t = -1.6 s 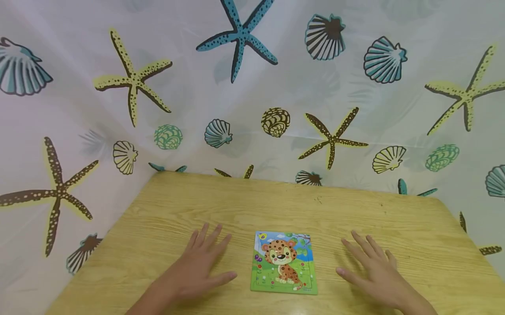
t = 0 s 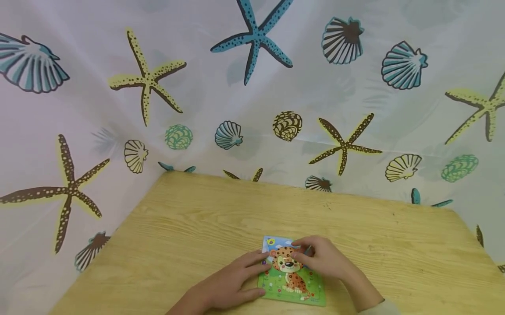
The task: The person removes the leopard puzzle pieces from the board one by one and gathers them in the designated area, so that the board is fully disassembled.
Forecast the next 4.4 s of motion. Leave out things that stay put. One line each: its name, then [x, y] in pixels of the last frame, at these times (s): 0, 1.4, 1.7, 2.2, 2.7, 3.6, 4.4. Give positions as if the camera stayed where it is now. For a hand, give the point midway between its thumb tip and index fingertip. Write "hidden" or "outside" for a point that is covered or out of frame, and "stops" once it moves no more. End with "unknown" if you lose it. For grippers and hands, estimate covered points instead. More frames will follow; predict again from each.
puzzle piece with sun and leopard ear: [275, 247] [273, 246] [276, 246] [281, 244] [296, 243] [333, 250] [336, 254]
right hand: [274, 242] [261, 240] [263, 236] [268, 231] [281, 230] [311, 237] [315, 242]

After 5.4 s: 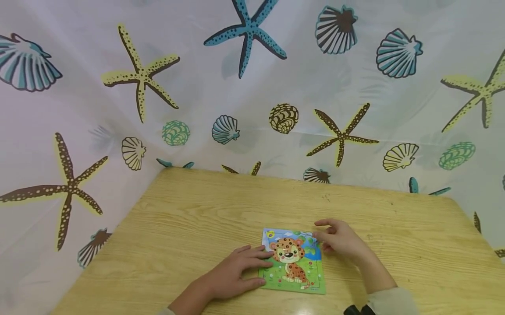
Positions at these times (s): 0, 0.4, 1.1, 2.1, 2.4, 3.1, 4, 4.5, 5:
puzzle piece with spotted leopard forehead: [290, 242] [290, 242] [290, 242] [290, 239] [290, 240] [291, 238] [308, 236] [320, 235] [341, 236]
right hand: [294, 221] [277, 225] [263, 232] [268, 229] [269, 227] [276, 224] [291, 222] [302, 222] [320, 222]

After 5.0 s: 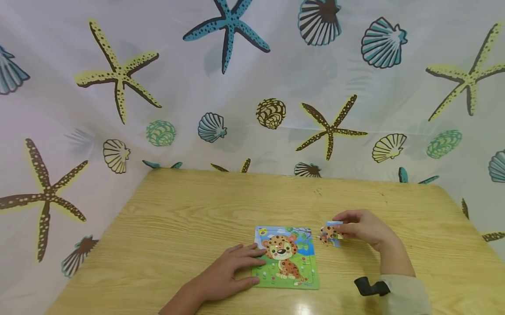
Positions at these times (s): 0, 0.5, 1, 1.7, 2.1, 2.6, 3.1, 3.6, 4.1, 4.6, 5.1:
puzzle piece with spotted leopard forehead: [332, 230] [348, 232] [351, 235] stops
right hand: [312, 216] [325, 218] [329, 224] [329, 225] [333, 217] [325, 211] [309, 214] [296, 222] [280, 230] [277, 235] [276, 237]

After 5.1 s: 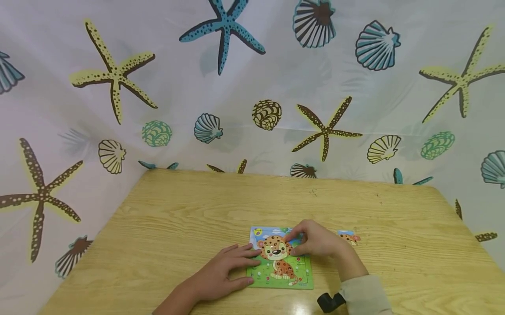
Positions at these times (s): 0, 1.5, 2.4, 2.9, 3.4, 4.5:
puzzle piece with tree leaves and sky: [297, 240] [303, 237] [332, 229] [345, 229] [361, 230] [375, 237]
right hand: [271, 238] [288, 220] [314, 214] [325, 215] [340, 218] [351, 224]

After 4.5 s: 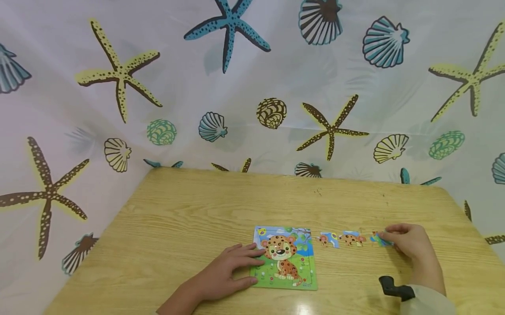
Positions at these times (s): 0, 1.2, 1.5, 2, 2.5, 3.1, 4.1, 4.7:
right hand: [356, 224] [341, 212] [334, 209] [323, 208] [314, 209] [300, 213] [270, 232] [253, 245]

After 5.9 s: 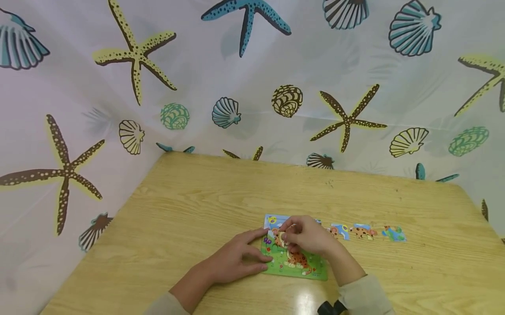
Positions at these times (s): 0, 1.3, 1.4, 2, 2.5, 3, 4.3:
puzzle piece with leopard cheek and flowers: [275, 239] [315, 245] [317, 246] [334, 250] [342, 251] [339, 250] [334, 251]
right hand: [265, 227] [295, 232] [297, 233] [317, 237] [322, 238] [318, 237] [302, 231]

